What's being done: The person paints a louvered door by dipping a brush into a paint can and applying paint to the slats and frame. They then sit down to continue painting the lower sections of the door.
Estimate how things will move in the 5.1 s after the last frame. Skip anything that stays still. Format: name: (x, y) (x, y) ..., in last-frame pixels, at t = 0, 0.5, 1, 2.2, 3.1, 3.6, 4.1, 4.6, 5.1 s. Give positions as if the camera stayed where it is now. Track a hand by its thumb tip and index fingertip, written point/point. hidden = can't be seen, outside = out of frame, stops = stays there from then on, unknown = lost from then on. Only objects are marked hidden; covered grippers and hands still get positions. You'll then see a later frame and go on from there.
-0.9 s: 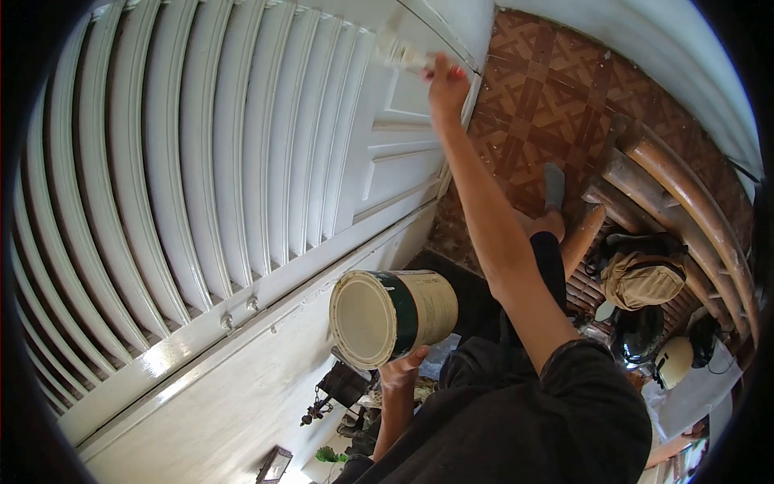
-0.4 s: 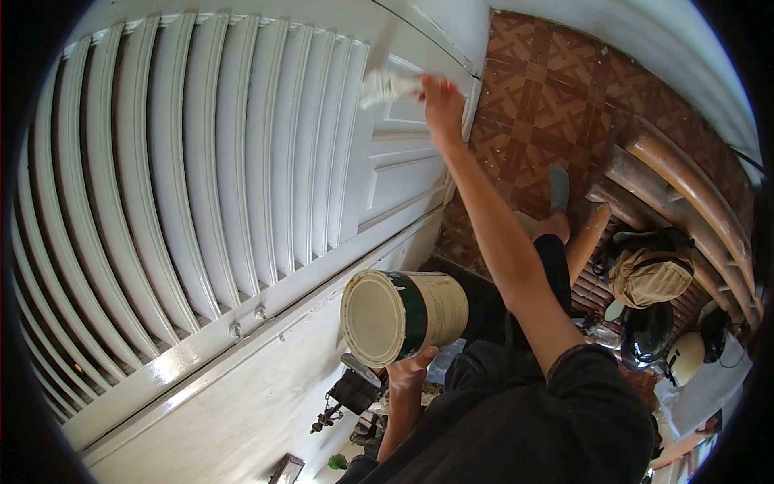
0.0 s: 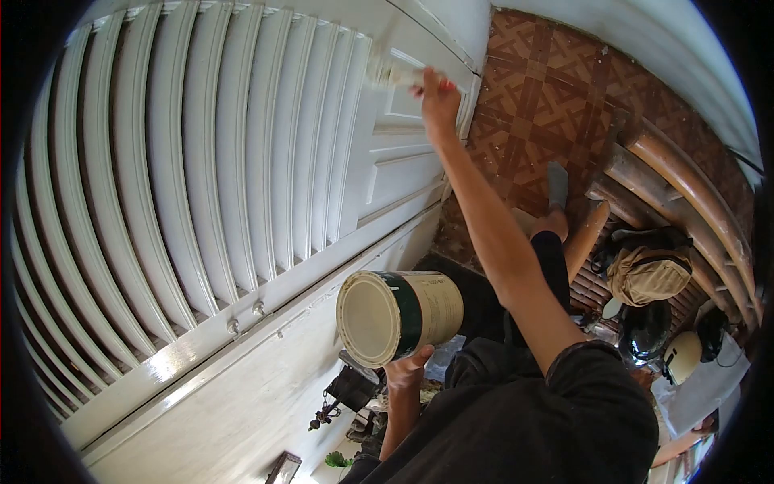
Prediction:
paintbrush with red-tipped handle: (405, 75) (405, 69) (397, 116) (400, 185) (407, 148) (433, 25) (412, 65) (405, 128) (420, 21)
cream and green paint can: (400, 315) (405, 308) (394, 306) (404, 301) (408, 299) (402, 300) (394, 295) (395, 286) (396, 297)
left hand: (431, 347)/(399, 310) (425, 345)/(404, 299) (418, 341)/(387, 295) (430, 340)/(395, 289) (432, 335)/(399, 291) (427, 336)/(394, 293) (414, 331)/(386, 289) (414, 326)/(388, 279) (416, 333)/(386, 293)
right hand: (425, 68)/(414, 73) (431, 55)/(422, 61) (417, 104)/(407, 112) (416, 172)/(409, 178) (424, 136)/(419, 146) (459, 22)/(452, 22) (438, 57)/(427, 65) (423, 104)/(418, 116) (440, 18)/(431, 23)

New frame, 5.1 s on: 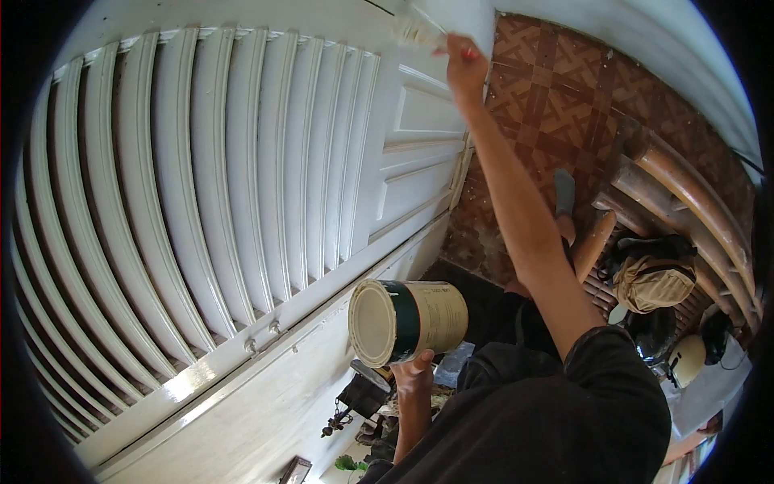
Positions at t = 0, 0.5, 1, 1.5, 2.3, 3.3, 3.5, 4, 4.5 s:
paintbrush with red-tipped handle: (428, 39) (436, 85) (412, 69) (441, 65) (413, 95) (428, 74) (391, 5) (445, 52) (333, 3)
cream and green paint can: (409, 319) (411, 320) (408, 321) (419, 300) (429, 300) (445, 249) (447, 257) (440, 269) (443, 264)
left hand: (428, 354)/(399, 314) (433, 357)/(403, 313) (429, 355)/(400, 315) (434, 344)/(407, 290) (447, 345)/(417, 292) (492, 309)/(432, 243) (491, 316)/(435, 248) (479, 319)/(429, 266) (492, 318)/(423, 260)
right hand: (449, 36)/(440, 40) (465, 82)/(453, 83) (436, 66)/(424, 70) (464, 53)/(453, 57) (431, 84)/(425, 91) (450, 70)/(439, 76) (432, 4)/(418, 8) (461, 52)/(459, 55) outside/(370, 3)

